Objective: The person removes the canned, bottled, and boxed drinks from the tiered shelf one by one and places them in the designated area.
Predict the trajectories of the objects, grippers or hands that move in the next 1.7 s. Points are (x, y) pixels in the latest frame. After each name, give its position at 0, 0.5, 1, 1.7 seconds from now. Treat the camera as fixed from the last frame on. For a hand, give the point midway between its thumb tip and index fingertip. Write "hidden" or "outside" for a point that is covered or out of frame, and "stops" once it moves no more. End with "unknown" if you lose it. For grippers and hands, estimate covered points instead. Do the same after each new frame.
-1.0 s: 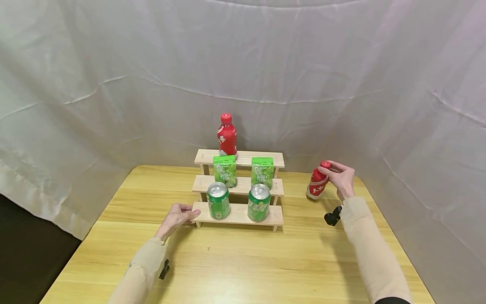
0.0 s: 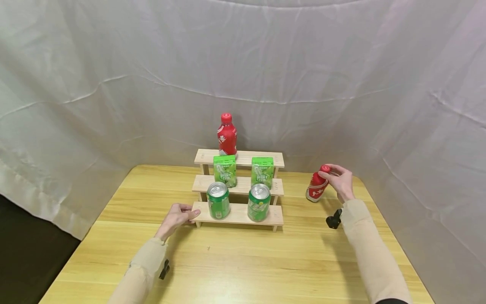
right hand: (323, 170) (323, 163) (316, 147) (280, 123)

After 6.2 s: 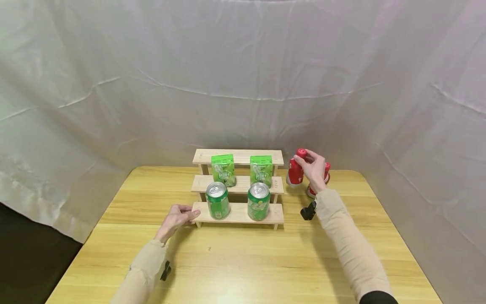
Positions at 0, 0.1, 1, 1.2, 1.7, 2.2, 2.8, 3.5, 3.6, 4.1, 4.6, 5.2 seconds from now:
green drink carton: (260, 171) (260, 171) (260, 171) (260, 171) (260, 171) (260, 171) (260, 171) (260, 171) (261, 171) (261, 170) (268, 168) (297, 170)
right hand: (299, 152) (299, 155) (299, 163) (298, 163) (298, 164) (300, 160) (281, 154) (265, 157) (264, 158) (265, 159) (274, 156) (306, 159)

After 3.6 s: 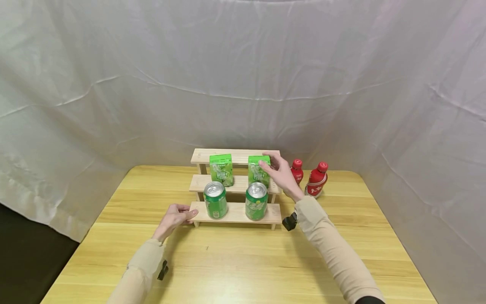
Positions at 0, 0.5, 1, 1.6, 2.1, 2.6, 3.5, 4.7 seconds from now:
green drink carton: (259, 171) (259, 170) (266, 168) (294, 170) (316, 181) (323, 191) (320, 199) (320, 199)
right hand: (262, 158) (263, 159) (272, 156) (304, 159) (327, 169) (333, 180) (329, 189) (330, 189)

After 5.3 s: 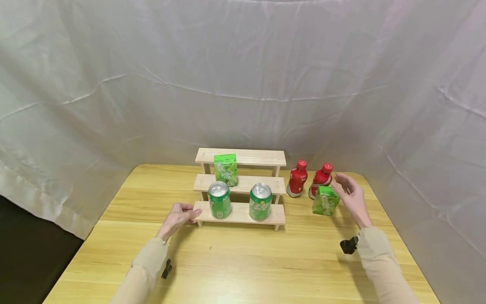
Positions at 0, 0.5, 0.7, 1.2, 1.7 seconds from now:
right hand: (336, 179) (313, 166) (301, 162) (274, 157) (249, 153)

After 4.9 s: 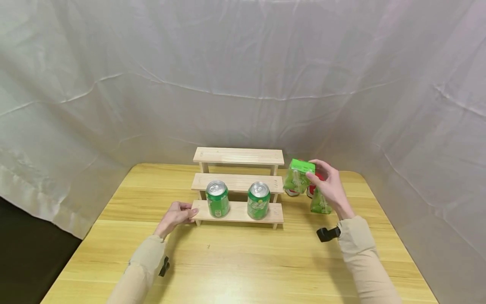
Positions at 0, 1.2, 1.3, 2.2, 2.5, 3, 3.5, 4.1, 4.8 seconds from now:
green drink carton: (298, 177) (295, 195) stops
right hand: (308, 168) (301, 185) (301, 185) (307, 184) (304, 182) (291, 184) (271, 189) (258, 193) (258, 193)

